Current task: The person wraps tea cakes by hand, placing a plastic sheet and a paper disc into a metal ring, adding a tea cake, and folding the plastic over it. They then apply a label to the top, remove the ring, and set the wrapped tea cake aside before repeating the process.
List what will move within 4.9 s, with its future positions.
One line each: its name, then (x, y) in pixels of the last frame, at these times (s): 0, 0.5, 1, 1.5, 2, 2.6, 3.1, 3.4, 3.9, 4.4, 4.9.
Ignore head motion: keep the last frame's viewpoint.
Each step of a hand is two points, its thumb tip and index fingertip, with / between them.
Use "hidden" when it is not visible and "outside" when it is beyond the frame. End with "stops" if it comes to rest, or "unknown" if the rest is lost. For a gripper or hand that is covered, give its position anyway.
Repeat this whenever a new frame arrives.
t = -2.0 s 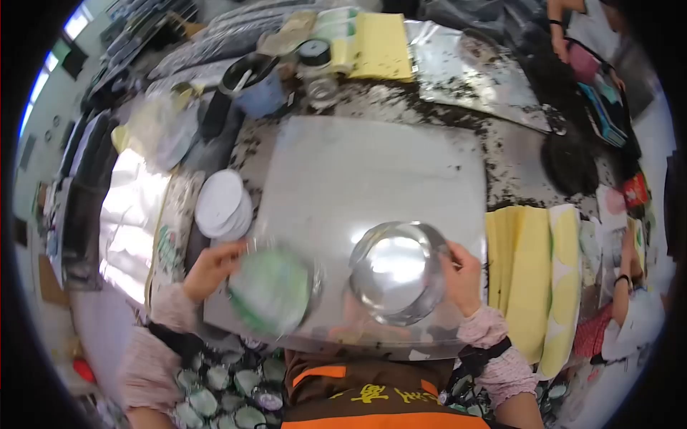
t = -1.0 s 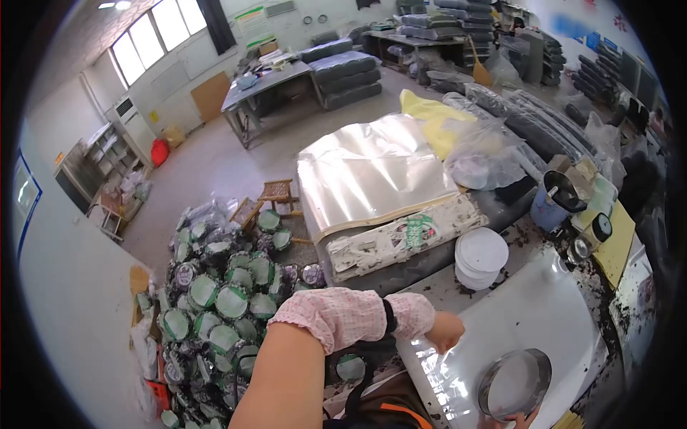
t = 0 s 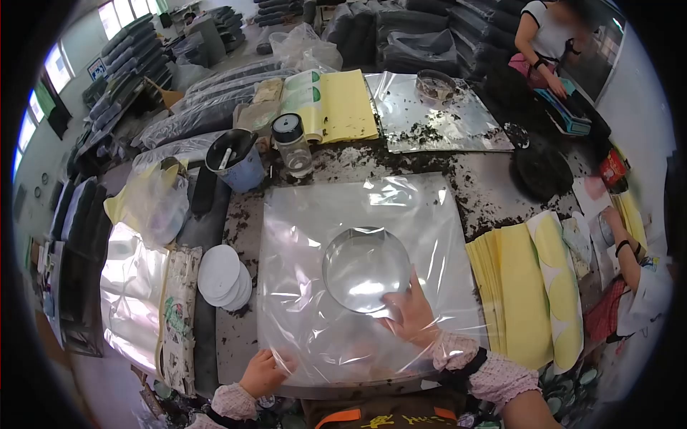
white paper disc: (219, 273) (219, 266) (220, 266) (220, 264) (219, 264) (219, 265) (208, 276) (220, 266) (366, 264) (366, 263) hidden
dark round tea cake: (540, 177) (540, 177) (534, 173) (481, 186) (474, 193) (474, 193) (462, 193) (480, 192) (476, 184) (430, 218) (367, 267)
left hand: (288, 373)/(293, 368) (230, 291)/(224, 288) (226, 285)/(224, 278) (220, 285)/(217, 287) (221, 288)/(219, 286) (221, 289)/(219, 287) (214, 299)/(211, 296) (224, 287)/(223, 283) (354, 298)/(360, 286) (352, 299)/(350, 273) (355, 294)/(343, 233)
right hand: (385, 319)/(391, 292) (487, 301)/(486, 298) (519, 188)/(529, 173) (475, 213)/(478, 192) (514, 193)/(515, 192) (516, 192)/(524, 195) (485, 200)/(497, 198) (508, 198)/(513, 192) (506, 202)/(509, 194) (475, 235)/(476, 217) (382, 292)/(368, 230)

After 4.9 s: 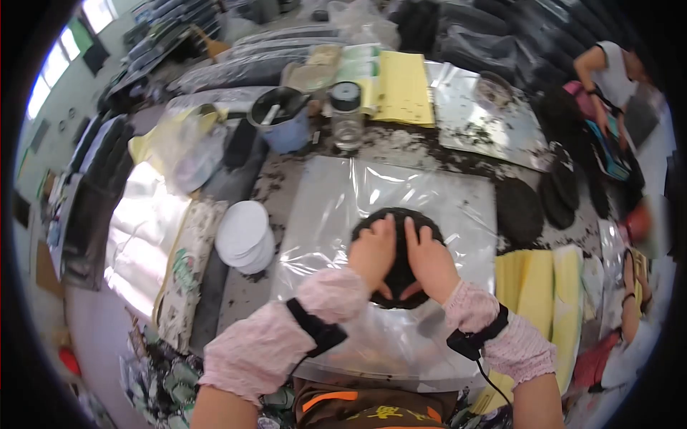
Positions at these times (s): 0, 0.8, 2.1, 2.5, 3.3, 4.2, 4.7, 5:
clear plastic sheet: (392, 263) (392, 263) (392, 263) (392, 263) (408, 230) (396, 269) (393, 263) (385, 257)
dark round tea cake: (518, 210) (518, 210) (393, 261) (397, 260) (401, 257) (409, 265) (402, 264) (401, 262)
left hand: (382, 284)/(386, 218) (407, 288)/(414, 247) (395, 265)/(412, 244) (396, 284)/(406, 249) (402, 284)/(395, 266) (408, 267)/(406, 230) (416, 283)/(422, 247) (412, 282)/(426, 244)
right hand: (410, 287)/(412, 221) (453, 225)/(452, 232) (377, 292)/(384, 246) (377, 291)/(381, 246) (427, 302)/(445, 274) (414, 274)/(413, 252) (584, 312)/(583, 321) (514, 352)/(523, 344)

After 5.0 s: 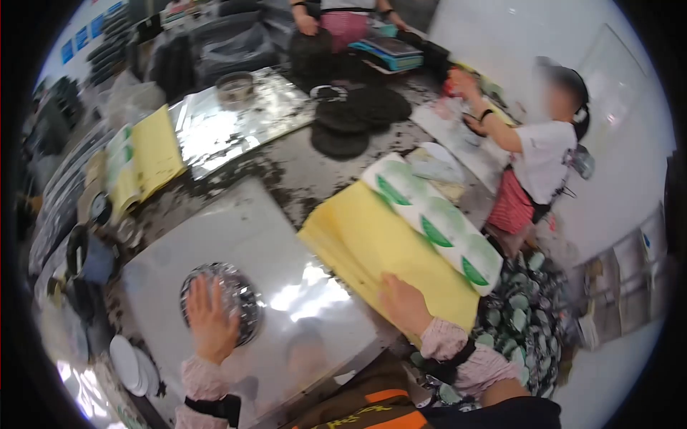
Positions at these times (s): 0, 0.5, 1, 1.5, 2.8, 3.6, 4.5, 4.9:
metal ring mold: (221, 306) (221, 306) (221, 306) (221, 306) (245, 336) (246, 343) (221, 310) (219, 317)
round green label: (470, 257) (481, 258) (261, 291) (194, 301) (217, 314) hidden hidden hidden
clear plastic sheet: hidden hidden hidden hidden (216, 308) (229, 314) (235, 306) (234, 301)
left hand: (232, 316)/(212, 281) (232, 314)/(216, 280) (241, 315)/(225, 284) (224, 317)/(210, 290) (192, 325)/(190, 315) (215, 424)/(208, 419) (224, 427)/(223, 424) (137, 369)/(132, 365)
right hand: (391, 291)/(396, 276) (479, 278)/(478, 269) (278, 310)/(269, 287) (206, 316)/(193, 277) (256, 296)/(245, 286) (279, 377)/(281, 360) (254, 350)/(249, 331) (332, 299)/(326, 294)

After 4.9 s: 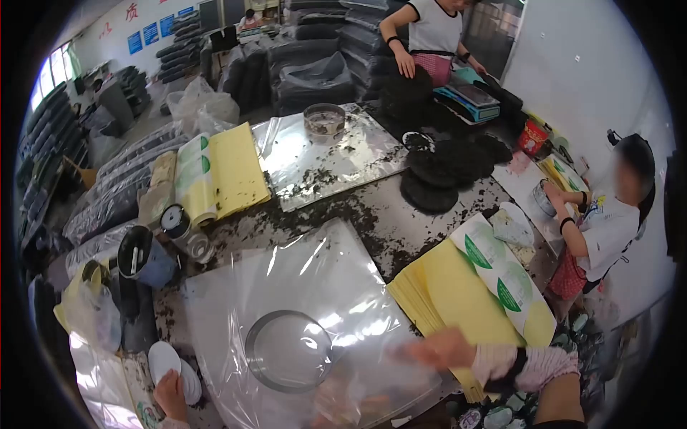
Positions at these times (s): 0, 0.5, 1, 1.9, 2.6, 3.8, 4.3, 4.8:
clear plastic sheet: (306, 332) (306, 332) (306, 332) (306, 332) (306, 332) (306, 332) (306, 332) (293, 337)
dark round tea cake: (432, 172) (427, 168) (393, 193) (285, 351) (288, 348) hidden hidden hidden
dark round tea cake: (428, 194) (425, 192) (399, 218) (399, 218) (399, 218) (293, 347) stops
left hand: (178, 379)/(173, 374) (179, 379)/(173, 378) (177, 382)/(174, 378) (295, 384)/(245, 339) (292, 377)/(270, 328) (278, 355)/(277, 336) (276, 350)/(281, 332) outside/(315, 426)
right hand: (417, 354)/(412, 348) (441, 181)/(451, 189) (414, 204)/(420, 198) (326, 357)/(323, 306) (298, 347)/(289, 320) (281, 385)/(265, 345) stops

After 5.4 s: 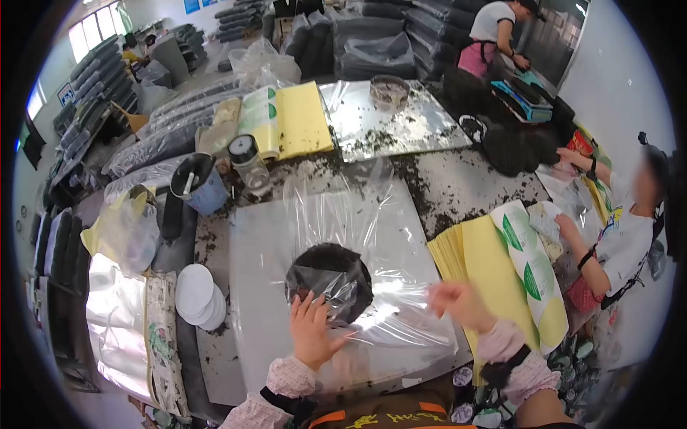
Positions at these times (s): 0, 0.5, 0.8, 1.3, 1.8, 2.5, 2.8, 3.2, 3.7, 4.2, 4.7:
metal ring mold: hidden hidden hidden (332, 290) (332, 290) (332, 290) (332, 290) (332, 290) (332, 290) (332, 290) (352, 314)
clear plastic sheet: (349, 263) (328, 256) (333, 268) (330, 286) (330, 288) (336, 287) (336, 288) (330, 290) (337, 287) (329, 289) (341, 292)
dark round tea cake: (328, 284) (334, 285) (333, 285) (331, 282) (330, 286) (347, 285) (344, 287) (332, 289) (337, 286) (329, 288) (341, 292)
round green label: (538, 277) (538, 277) (538, 277) (538, 277) (538, 277) (540, 276) (571, 285) (348, 286) (331, 285) (329, 292) (341, 293)
left hand: (353, 331)/(327, 306) (333, 310)/(307, 288) (340, 291)/(317, 261) (334, 296)/(329, 284) (357, 303)/(336, 266) (356, 309)/(339, 268) (361, 309)/(339, 268) (357, 310)/(348, 275) (321, 288)/(322, 262) (366, 311)/(352, 272) (291, 303)/(285, 291)
right hand: (431, 300)/(429, 287) (329, 303)/(325, 271) (351, 287)/(339, 276) (338, 274)/(337, 274) (351, 286)/(349, 282) (529, 292)/(531, 285) (577, 307)/(576, 303) (360, 325)/(362, 281) (320, 299)/(318, 263) (328, 258)/(330, 249) (394, 291)/(386, 275)

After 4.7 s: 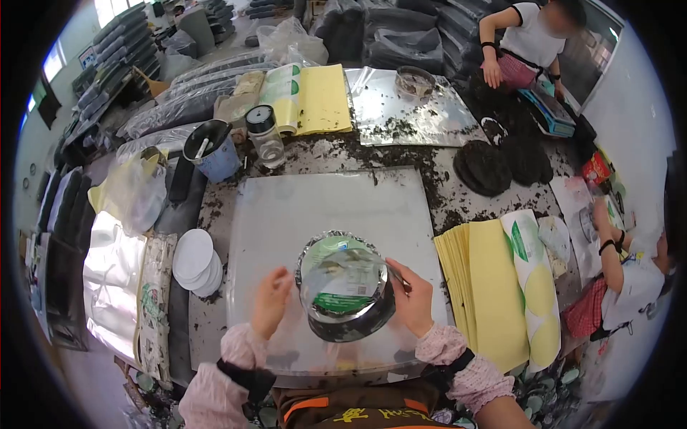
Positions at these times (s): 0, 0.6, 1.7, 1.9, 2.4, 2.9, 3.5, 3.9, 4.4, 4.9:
metal ring mold: (348, 298) (345, 303) (328, 324) (298, 372) (330, 261) (330, 261) (330, 261) (330, 261) hidden hidden
clear plastic sheet: (340, 273) (219, 315) hidden hidden hidden hidden hidden hidden hidden hidden
dark round tea cake: (340, 273) (219, 315) hidden hidden hidden hidden hidden hidden hidden hidden
round green label: (340, 275) (217, 315) hidden hidden hidden hidden hidden hidden hidden hidden
white paper disc: (192, 255) (192, 255) (192, 255) (192, 255) (192, 255) (193, 251) (193, 249) (329, 247) hidden hidden
dark round tea cake: (483, 164) (483, 164) (483, 164) (483, 164) (483, 164) (483, 164) (469, 171) (432, 185) (333, 256) (331, 263)
left hand: (288, 278)/(284, 265) (187, 310)/(186, 296) (251, 356)/(247, 354) (247, 341)/(243, 340) (257, 358)/(257, 352) (202, 270)/(197, 268) (194, 272)/(190, 273) (318, 284)/(320, 276) (318, 290)/(298, 232) (313, 281)/(319, 244)
right hand: (394, 280)/(389, 263) (382, 288)/(381, 273) (357, 364)/(366, 351) (336, 396)/(336, 380) (372, 352)/(372, 331) (481, 211)/(483, 217) (487, 188)/(498, 185) (460, 218)/(464, 201) (368, 262)/(388, 222) (343, 277)/(339, 238)

